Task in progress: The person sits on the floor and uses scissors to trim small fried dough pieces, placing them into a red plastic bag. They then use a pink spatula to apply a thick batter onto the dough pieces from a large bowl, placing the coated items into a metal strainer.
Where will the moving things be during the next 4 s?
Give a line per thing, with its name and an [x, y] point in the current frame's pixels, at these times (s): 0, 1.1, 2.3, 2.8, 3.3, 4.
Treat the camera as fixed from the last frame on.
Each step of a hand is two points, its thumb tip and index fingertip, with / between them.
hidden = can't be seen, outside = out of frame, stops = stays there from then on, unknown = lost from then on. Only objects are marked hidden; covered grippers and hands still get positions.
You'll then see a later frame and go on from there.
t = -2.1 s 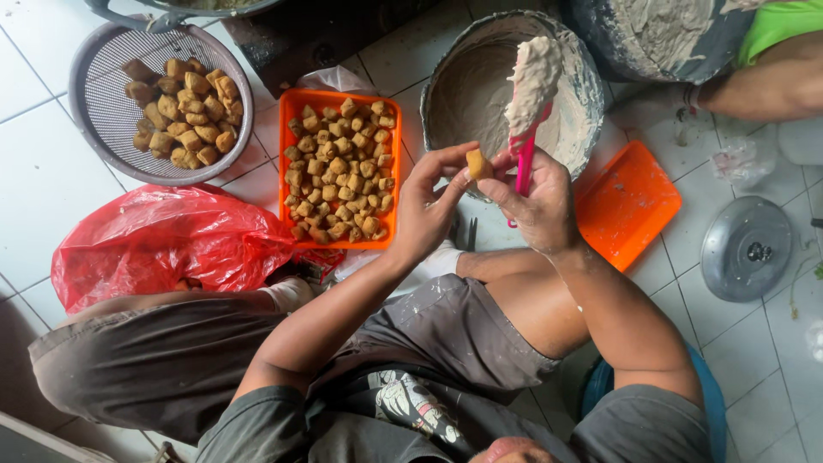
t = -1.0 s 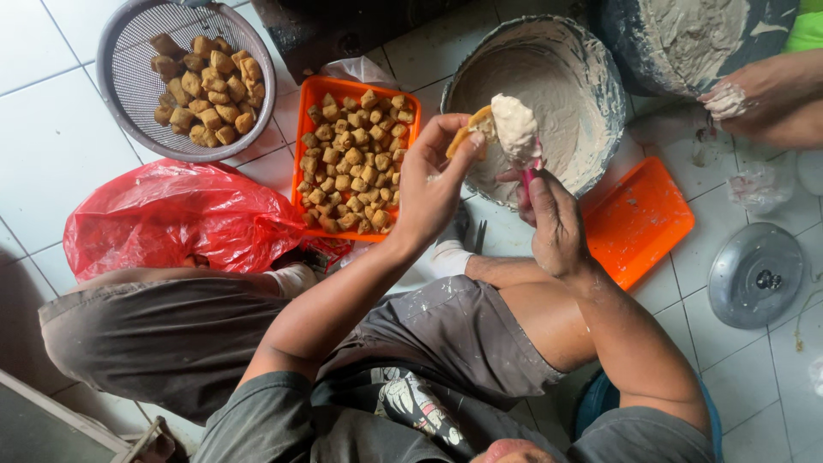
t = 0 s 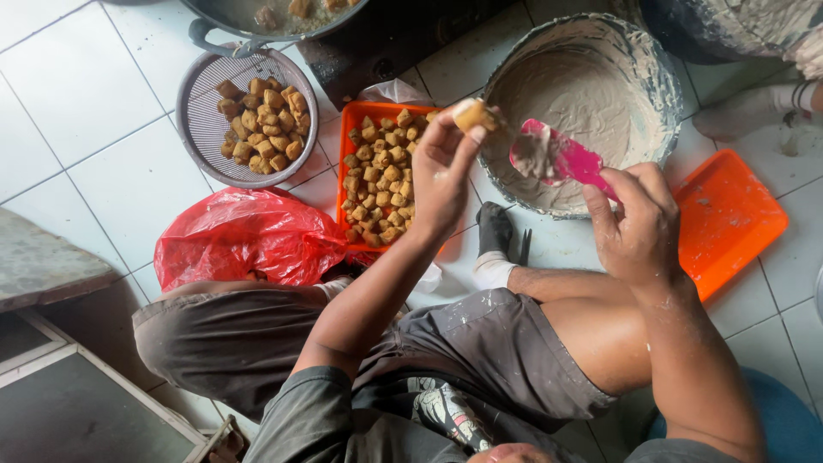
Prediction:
pink spatula: [572, 158] [649, 150] [564, 155] [575, 157] [601, 145] [565, 147]
fried dough piece: hidden hidden [526, 207] [543, 208] [540, 204] [540, 161]
left hand: [480, 135]/[476, 110] [400, 237]/[392, 209] [509, 217]/[524, 191] [530, 232]/[536, 212] [526, 221]/[535, 202] [531, 194]/[515, 140]
right hand: [586, 188]/[603, 176] [664, 172]/[634, 192] [534, 222]/[543, 198] [536, 218]/[548, 202] [563, 198]/[569, 189] [579, 181]/[560, 188]

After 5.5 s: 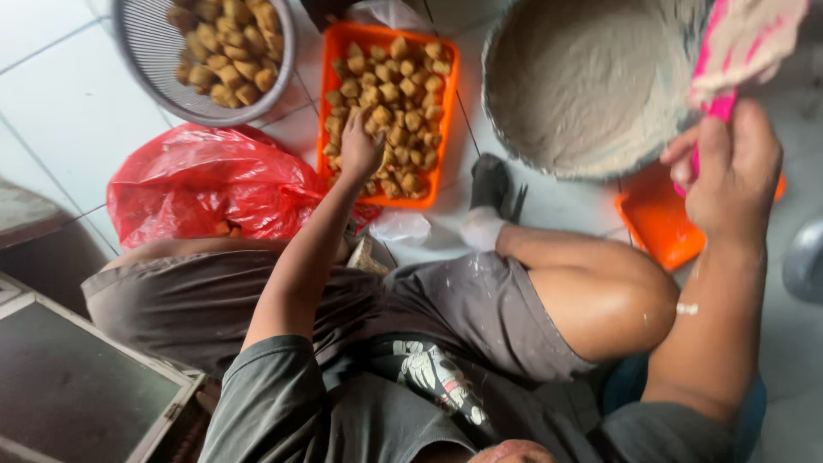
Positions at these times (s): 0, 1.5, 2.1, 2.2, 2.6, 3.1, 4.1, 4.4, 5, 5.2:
pink spatula: [727, 84] [631, 105] [628, 93] [620, 94] [583, 114] [589, 107] [551, 116] [570, 115] [645, 108] [633, 109]
fried dough piece: hidden [448, 125] [534, 153] [532, 155] [499, 116] [513, 114] outside hidden hidden hidden
left hand: [385, 127]/[367, 95] [450, 127]/[456, 111] [520, 154]/[524, 151] [518, 153]/[529, 155] [501, 116]/[508, 111] [496, 136]/[513, 74] outside outside [358, 134]/[346, 100] [361, 126]/[352, 98]
right hand: [713, 117]/[694, 125] [578, 159]/[584, 160] [557, 164]/[574, 140] [561, 162]/[572, 139] [580, 151]/[555, 163] [598, 148]/[605, 132] [576, 153]/[559, 147] [589, 151]/[557, 158] [635, 152]/[617, 169] [628, 151]/[607, 164]

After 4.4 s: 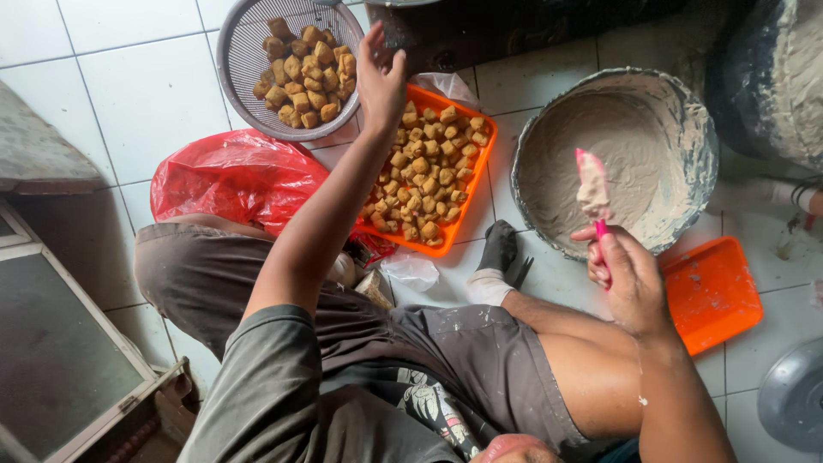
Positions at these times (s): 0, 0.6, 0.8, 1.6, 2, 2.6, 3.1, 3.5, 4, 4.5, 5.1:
pink spatula: [595, 202] [659, 210] [649, 208] [637, 191] [641, 196] [597, 199] [615, 196] [596, 196] [660, 203] [589, 251] [564, 227]
fried dough piece: hidden hidden hidden [587, 220] [568, 229] [560, 192] [561, 183] [451, 122] hidden hidden hidden
left hand: [403, 49]/[379, 19] [395, 181]/[394, 150] [400, 175]/[398, 150] [578, 251]/[572, 217] [556, 227]/[559, 208] [559, 197]/[560, 194] [564, 215]/[555, 146] [464, 129]/[448, 110] [412, 70]/[394, 42] [395, 241]/[399, 210] [384, 219]/[381, 206]
right hand: [608, 235]/[578, 236] [647, 243]/[629, 254] [641, 241]/[621, 248] [577, 239]/[598, 216] [589, 241]/[598, 226] [609, 230]/[576, 230] [614, 226]/[623, 218] [606, 225]/[614, 216] [632, 232]/[619, 230] [612, 266]/[605, 254] [582, 251]/[575, 244]

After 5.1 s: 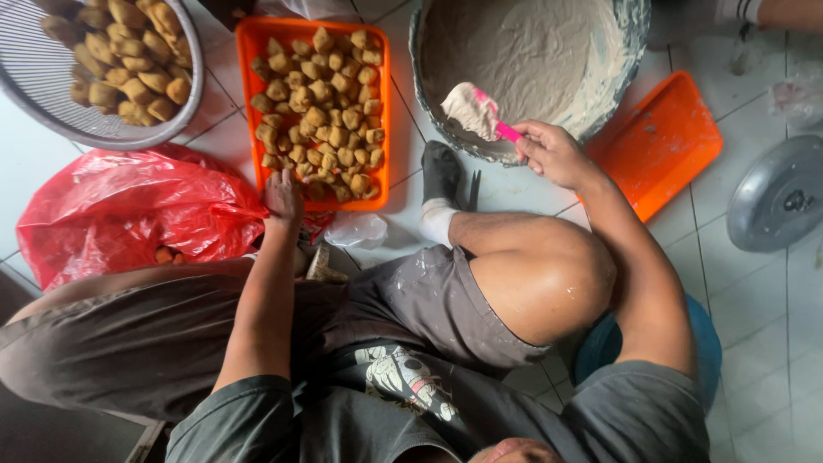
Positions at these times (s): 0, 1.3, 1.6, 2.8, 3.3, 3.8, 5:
pink spatula: [491, 122] [552, 66] [602, 56] [555, 84] [548, 86] [564, 72] [503, 116]
fried dough piece: hidden [496, 148] [512, 142] [486, 110] [383, 26] hidden hidden
left hand: [302, 179]/[292, 166] [495, 152]/[491, 121] [493, 137]/[505, 123] [490, 156]/[473, 13] [410, 60]/outside outside [309, 170]/[301, 155]
right hand: [517, 143]/[508, 137] [493, 176]/[510, 139] [532, 144]/[540, 131] [563, 131]/[571, 115] [556, 130]/[567, 113] [572, 129]/[540, 126] [517, 136]/[511, 136]

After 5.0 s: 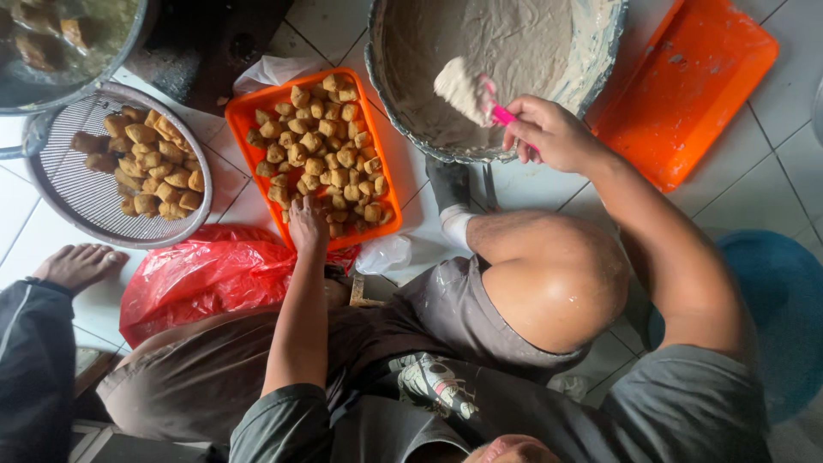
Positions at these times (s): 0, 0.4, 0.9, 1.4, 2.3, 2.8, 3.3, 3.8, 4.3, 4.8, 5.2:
pink spatula: [489, 108] [521, 60] [457, 82] [433, 105] [442, 94] [421, 106] [469, 68] [485, 104] [516, 67] [434, 64] [389, 97]
fried dough piece: hidden hidden [431, 167] [356, 112] [308, 176] [282, 139] hidden hidden hidden hidden hidden
fried dough piece: hidden hidden hidden hidden hidden hidden hidden hidden hidden [393, 143] [372, 169]
left hand: [328, 208]/[317, 195] [316, 161]/[310, 157] [417, 158]/[425, 181] [346, 126]/[357, 126] [334, 196]/[291, 160] [288, 165]/[287, 133] unknown
right hand: [509, 124]/[504, 125] [509, 117]/[513, 123] [436, 167]/[444, 148] [463, 128]/[431, 158] [462, 139]/[479, 111] [461, 144]/[445, 140] [485, 116]/[465, 120] [508, 109]/[504, 104] [534, 94]/[531, 95] [413, 166]/[415, 133] [388, 195]/[389, 171]

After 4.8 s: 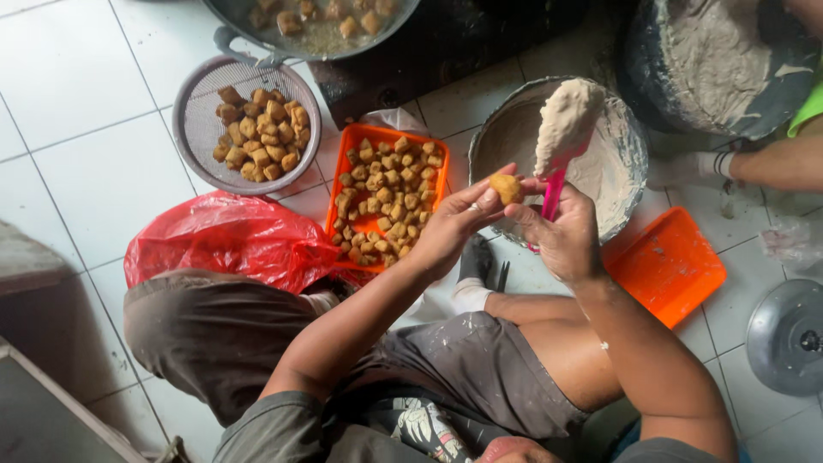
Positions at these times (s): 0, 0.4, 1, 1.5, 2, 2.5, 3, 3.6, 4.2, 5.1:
pink spatula: [561, 152] [528, 156] [520, 155] [496, 170] [506, 183] [503, 175] [531, 164] [539, 162] [530, 155] [520, 162]
fried dough piece: [505, 189] [489, 196] [491, 204] [468, 155] [431, 167] hidden hidden hidden hidden hidden
fried dough piece: hidden hidden hidden hidden hidden hidden hidden [422, 162] [487, 191] [459, 172]
left hand: [485, 190]/[503, 166] [491, 207]/[488, 192] [478, 209]/[485, 199] [457, 178]/[465, 152] [438, 179]/[437, 156] [317, 69]/[319, 62] [379, 254]/[371, 230] [428, 168]/[423, 154] [490, 194]/[497, 167] [455, 165]/[449, 166]
right hand: [515, 207]/[522, 190] [490, 218]/[496, 204] [503, 204]/[503, 199] [521, 196]/[506, 191] [519, 203]/[531, 187] [527, 206]/[510, 206] [553, 185]/[515, 206] [516, 204]/[513, 206] [500, 202]/[500, 192] [529, 191]/[494, 201]

